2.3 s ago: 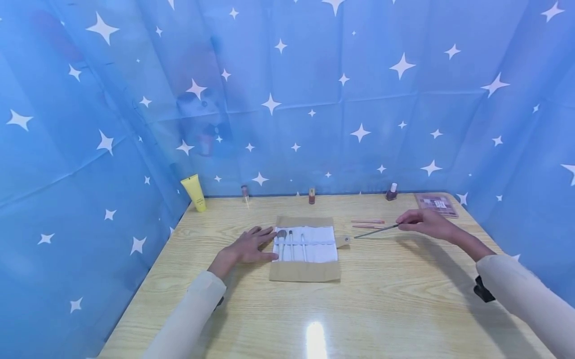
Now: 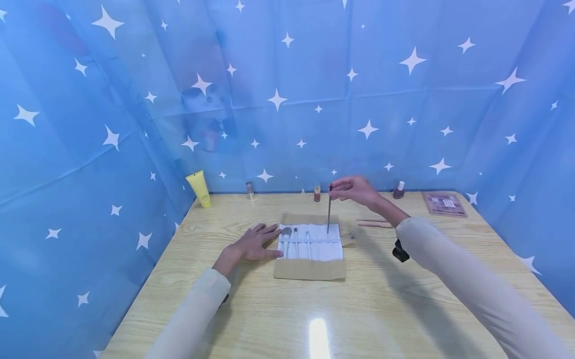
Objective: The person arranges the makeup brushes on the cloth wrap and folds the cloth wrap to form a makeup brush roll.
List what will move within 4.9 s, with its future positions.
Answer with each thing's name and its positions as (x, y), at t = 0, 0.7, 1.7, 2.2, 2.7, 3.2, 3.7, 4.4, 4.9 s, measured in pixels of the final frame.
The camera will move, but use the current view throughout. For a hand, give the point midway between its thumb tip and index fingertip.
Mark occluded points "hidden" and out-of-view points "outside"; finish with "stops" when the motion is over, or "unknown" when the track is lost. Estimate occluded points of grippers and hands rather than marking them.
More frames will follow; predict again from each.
dark green makeup brush: (329, 210) (315, 214) (318, 231) (319, 242) stops
right hand: (337, 190) (323, 196) (325, 211) (325, 223) (326, 232) (328, 233) (337, 229) (370, 223) (391, 223)

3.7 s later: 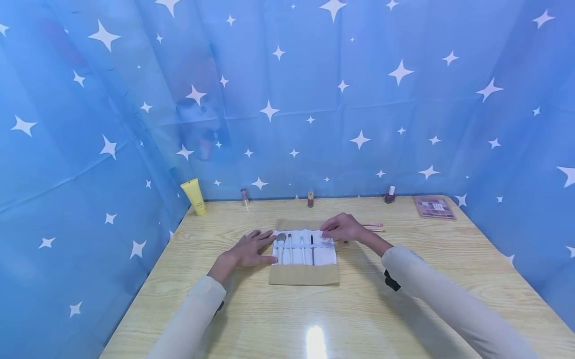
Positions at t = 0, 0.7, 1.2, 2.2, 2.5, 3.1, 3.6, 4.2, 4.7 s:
pink makeup brush: (374, 231) (374, 231) (374, 231) (367, 232) (366, 231) (360, 221) (349, 217) (340, 219) (328, 223)
right hand: (330, 233) (362, 227) (382, 227) (387, 233) (384, 229) (375, 217) (365, 210) (349, 208) (338, 208)

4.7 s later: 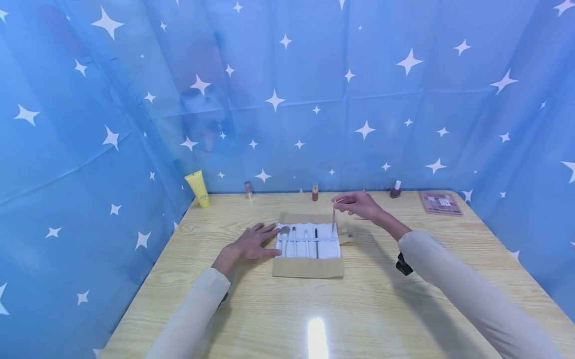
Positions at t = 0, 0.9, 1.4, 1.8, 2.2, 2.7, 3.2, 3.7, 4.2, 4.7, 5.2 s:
pink makeup brush: (333, 217) (325, 224) (325, 235) (326, 242) stops
right hand: (343, 202) (332, 212) (332, 222) (333, 230) (333, 233) (334, 236) (341, 235) (352, 229) (365, 221) (382, 214) (389, 219)

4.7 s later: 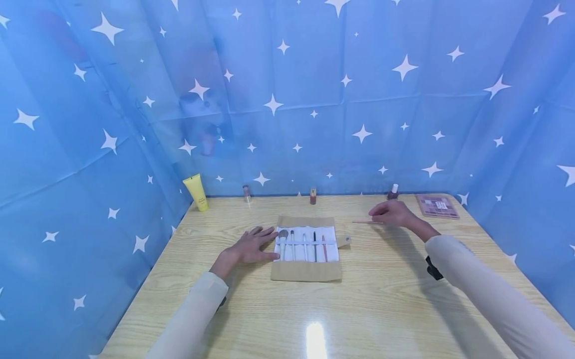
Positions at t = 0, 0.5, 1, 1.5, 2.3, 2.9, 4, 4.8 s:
light pink makeup brush: (368, 222) (368, 222) (369, 223) (370, 220) (360, 210) (346, 211) (332, 220) (330, 232)
right hand: (379, 217) (386, 222) (387, 223) (385, 218) (375, 206) (359, 204) (338, 212) (336, 222)

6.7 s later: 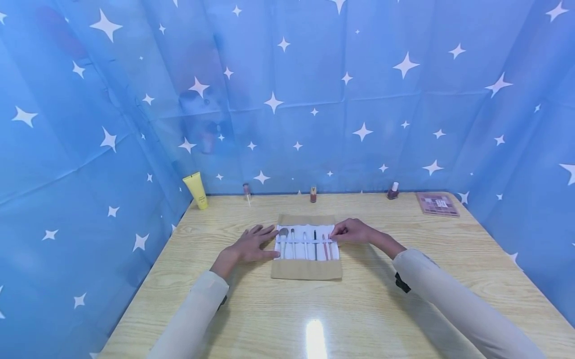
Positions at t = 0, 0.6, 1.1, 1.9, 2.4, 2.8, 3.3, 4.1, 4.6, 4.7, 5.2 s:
pink makeup brush: (324, 247) (324, 247) (326, 241) (323, 232) (321, 234) (321, 234) (323, 236) (326, 243) (326, 244) (326, 245) (326, 251)
light pink makeup brush: (330, 247) (330, 247) (331, 238) (326, 228) (321, 230) (321, 230) (323, 232) (326, 239) (326, 240) (326, 241) (327, 247)
tan cloth brush wrap with white lining: (307, 247) (307, 247) (309, 245) (313, 248) (321, 251) (320, 252) (320, 248) (321, 252) stops
right hand: (340, 239) (337, 240) (334, 266) (352, 245) (353, 245) (350, 268) (355, 265) (351, 252) (351, 254) (350, 256) (350, 260)

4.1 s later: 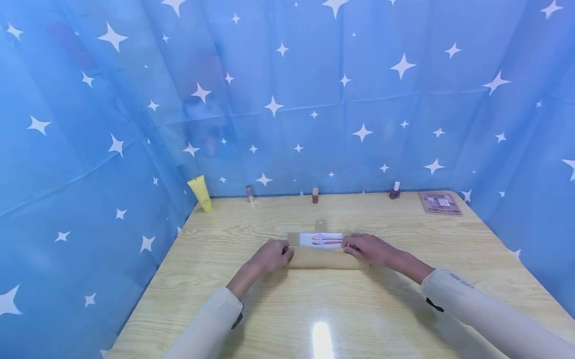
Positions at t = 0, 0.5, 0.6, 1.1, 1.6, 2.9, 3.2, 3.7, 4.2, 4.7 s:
left hand: (296, 256) (306, 256) (308, 259) (305, 258) (305, 248) (328, 236) (327, 239) (330, 240) (331, 246) (332, 247)
right hand: (352, 251) (352, 253) (351, 255) (350, 259) (350, 249) (336, 251) stops

